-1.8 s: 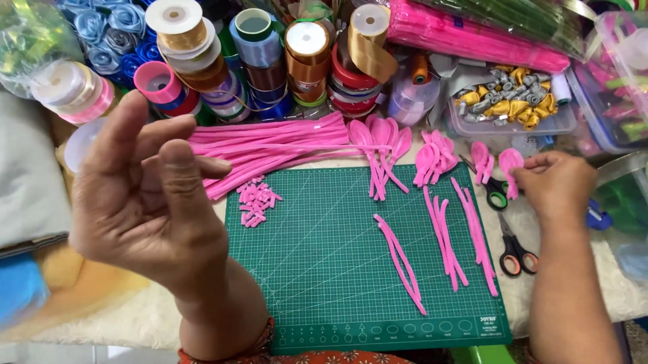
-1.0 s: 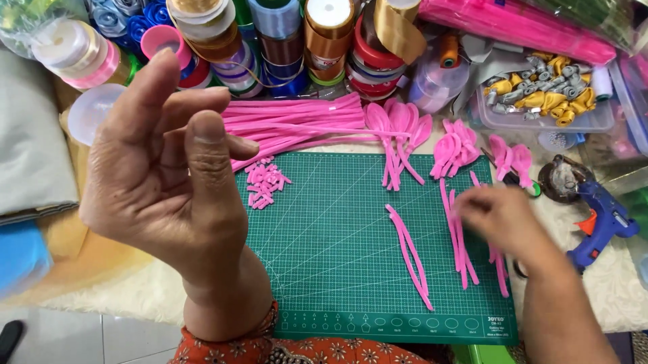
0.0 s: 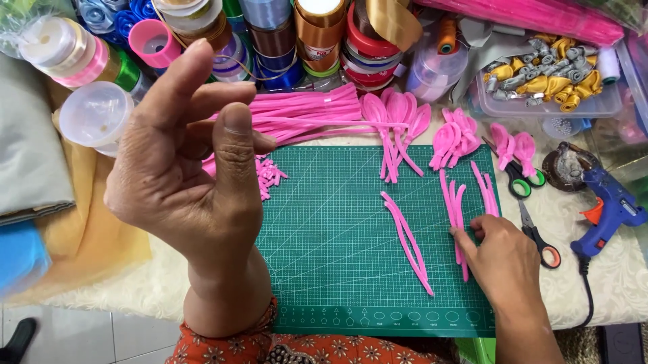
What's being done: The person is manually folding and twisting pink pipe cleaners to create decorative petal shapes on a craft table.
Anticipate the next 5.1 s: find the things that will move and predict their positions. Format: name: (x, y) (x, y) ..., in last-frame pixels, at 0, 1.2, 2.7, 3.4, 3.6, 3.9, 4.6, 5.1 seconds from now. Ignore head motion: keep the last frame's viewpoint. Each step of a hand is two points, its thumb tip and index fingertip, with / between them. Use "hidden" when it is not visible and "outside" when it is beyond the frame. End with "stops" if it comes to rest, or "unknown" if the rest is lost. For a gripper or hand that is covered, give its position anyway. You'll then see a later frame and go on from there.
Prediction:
pink pipe cleaner: hidden (346, 102) (389, 93) (340, 93) (354, 118) (381, 116) (387, 123) (410, 103)
pink pipe cleaner: hidden (377, 127) (356, 207) stops
pink pipe cleaner: hidden (383, 155) (353, 215) stops
left hand: (234, 101)/(194, 57) (372, 138)/(377, 147) (379, 72)/(385, 65) (347, 87)/(341, 40) (357, 108)/(363, 66) (358, 120)/(375, 81) (350, 133)/(379, 92) (396, 154)/(386, 70)
right hand: (453, 231)/(474, 228) (384, 157)/(385, 149) (387, 125)/(408, 92) (376, 166)/(375, 151) (395, 139)/(403, 118) (405, 114)/(417, 76) (406, 106)/(414, 87) (447, 85)/(454, 82)

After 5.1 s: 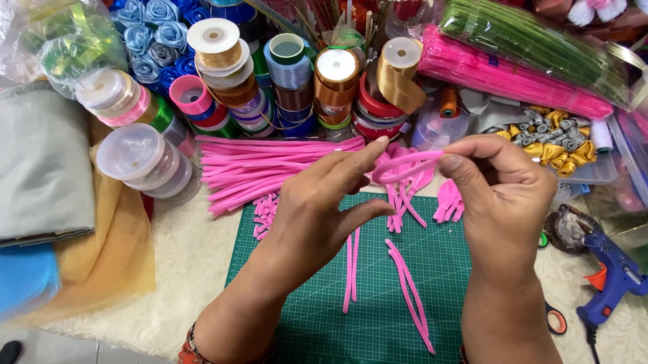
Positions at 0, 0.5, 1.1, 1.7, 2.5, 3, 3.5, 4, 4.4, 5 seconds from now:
pink pipe cleaner: (407, 166) (411, 160) (407, 160) (325, 131) (300, 134) (356, 180) (333, 163) (345, 172) (344, 171) (351, 173)
pink pipe cleaner: (355, 258) (355, 258) (355, 258) (355, 258) (392, 204) (440, 151) (398, 180) (390, 175) (385, 175) (388, 185)
left hand: (393, 210)/(384, 140) (389, 181)/(391, 149) (386, 178)/(382, 152) (314, 122)/(337, 115) (329, 130)/(328, 144) (398, 174)/(405, 146) (373, 147)/(385, 142) (394, 161)/(402, 149) (390, 161)/(400, 160) (396, 175)/(401, 182)
right hand: (440, 152)/(447, 150) (447, 148)/(449, 145) (442, 150)/(442, 146) (354, 199)/(351, 195) (398, 158)/(400, 165) (483, 140)/(493, 135) (426, 154)/(435, 134) (397, 163)/(403, 151) (392, 165)/(399, 157) (396, 173)/(397, 164)

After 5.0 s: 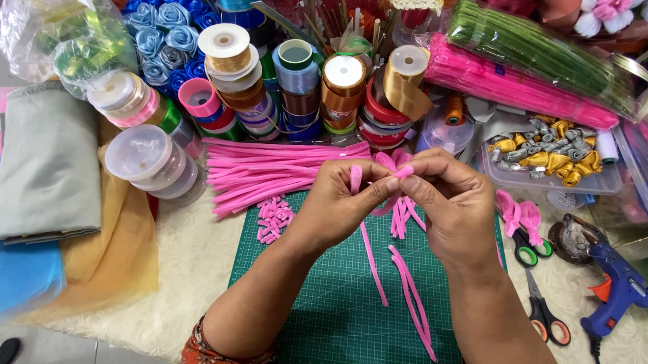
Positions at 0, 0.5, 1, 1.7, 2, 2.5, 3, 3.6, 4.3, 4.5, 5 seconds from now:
pink pipe cleaner: (355, 179) (356, 182) (357, 185) (352, 181) (351, 183) (352, 188) (349, 187) (346, 179) (359, 178) (383, 175) (399, 182)
pink pipe cleaner: (393, 192) (397, 199) (394, 215) (415, 177) (420, 174) (419, 175) (421, 174) (387, 189) (394, 195) (429, 166) (409, 173)
left hand: (401, 182)/(406, 189) (404, 179)/(411, 185) (407, 197)/(410, 208) (408, 213)/(407, 172) (409, 199)/(406, 179) (404, 196)/(404, 180) (402, 191)/(398, 190) (398, 185)/(382, 117) (406, 200)/(377, 114) (380, 166)/(387, 172) (407, 186)/(408, 188)
right hand: (401, 180)/(401, 171) (409, 174)/(414, 167) (407, 195)/(406, 188) (452, 160)/(453, 158) (465, 160)/(464, 159) (462, 161)/(461, 158) (462, 162)/(463, 161) (396, 189)/(400, 165) (407, 178)/(403, 180) (468, 146)/(467, 147) (430, 158)/(430, 158)

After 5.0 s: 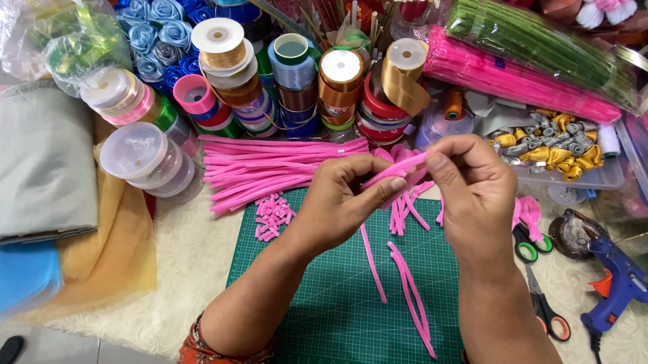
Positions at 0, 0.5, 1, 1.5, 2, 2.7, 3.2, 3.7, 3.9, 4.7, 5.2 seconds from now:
pink pipe cleaner: (397, 178) (389, 180) (387, 180) (386, 182) (392, 188) (407, 176) (342, 125) (342, 121) (356, 130) (317, 122) (370, 166)
pink pipe cleaner: (407, 169) (394, 174) (392, 175) (390, 178) (397, 184) (410, 174) (344, 123) (343, 118) (358, 127) (319, 119) (374, 164)
pink pipe cleaner: (372, 260) (372, 260) (372, 260) (372, 260) (372, 260) (372, 260) (371, 256) (416, 172) (429, 155) (362, 166) (402, 178)
left hand: (405, 182)/(406, 184) (408, 182)/(405, 190) (407, 183)/(407, 187) (404, 184)/(407, 189) (414, 197)/(413, 196) (407, 189)/(425, 197) (345, 146)/(362, 164) (342, 138)/(359, 165) (366, 149)/(382, 175) (365, 168)/(325, 161) (380, 181)/(386, 163)
right hand: (428, 154)/(428, 153) (408, 165)/(403, 166) (407, 168)/(401, 164) (408, 176)/(398, 171) (404, 178)/(401, 181) (427, 157)/(425, 164) (357, 230)/(373, 227) (435, 148)/(442, 147) (459, 151)/(450, 149) (366, 243)/(371, 228) (427, 167)/(438, 131)

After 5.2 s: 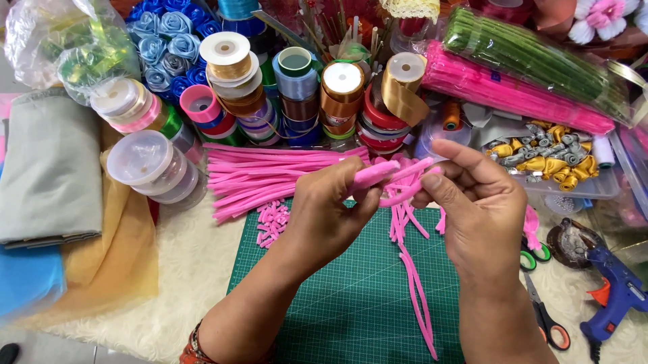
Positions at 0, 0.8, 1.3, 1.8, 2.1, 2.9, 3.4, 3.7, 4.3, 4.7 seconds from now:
pink pipe cleaner: (373, 175) (369, 169) (366, 181) (360, 179) (330, 147) (375, 171) (406, 195) (407, 192) (404, 201) (401, 206)
pink pipe cleaner: (376, 173) (372, 167) (369, 179) (363, 177) (332, 144) (378, 168) (409, 193) (410, 190) (407, 199) (404, 204)
pink pipe cleaner: (403, 187) (416, 176) (416, 182) (415, 180) (389, 164) (397, 184) (456, 180) (439, 183) (436, 190) (422, 198)
left hand: (382, 189)/(388, 172) (402, 213)/(388, 154) (395, 200)/(376, 182) (388, 193)/(377, 178) (389, 188)/(338, 191) (405, 204)/(387, 204) (407, 206)/(390, 223) (406, 202)/(388, 231) (411, 214)/(403, 234) (411, 216)/(397, 239)
right hand: (428, 177)/(437, 142) (456, 170)/(460, 161) (453, 172)/(458, 166) (452, 172)/(456, 165) (414, 183)/(422, 181) (404, 188)/(407, 178) (502, 152)/(515, 147) (470, 159)/(483, 156) (456, 169)/(468, 161) (430, 185)/(449, 176)

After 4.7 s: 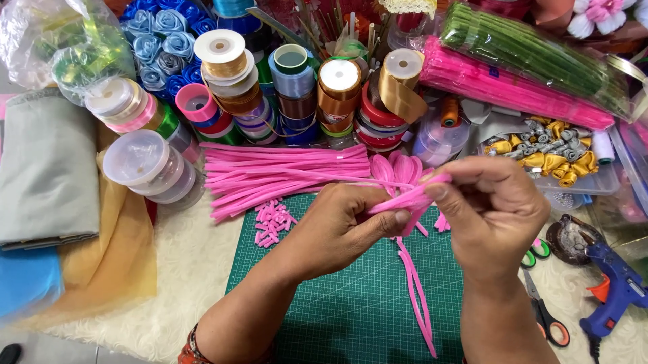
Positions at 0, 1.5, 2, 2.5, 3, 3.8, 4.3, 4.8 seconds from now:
pink pipe cleaner: (398, 204) (389, 197) (392, 188) (390, 190) (385, 198) stops
pink pipe cleaner: (401, 202) (392, 195) (395, 186) (393, 188) (388, 196) stops
pink pipe cleaner: (419, 196) (402, 189) (402, 182) (400, 183) (395, 191) (394, 197) stops
left hand: (409, 214)/(395, 237) (409, 212)/(404, 219) (409, 202)/(409, 191) (405, 197)/(404, 203) (403, 206)/(402, 210) (408, 209)/(404, 215) (403, 210)/(396, 222) (405, 211)/(394, 224)
right hand: (427, 183)/(447, 174) (412, 187)/(423, 172) (409, 178)/(419, 168) (410, 182)/(412, 165) (410, 180)/(407, 182) (402, 186)/(395, 191) (399, 191)/(395, 196) (405, 189)/(401, 193)

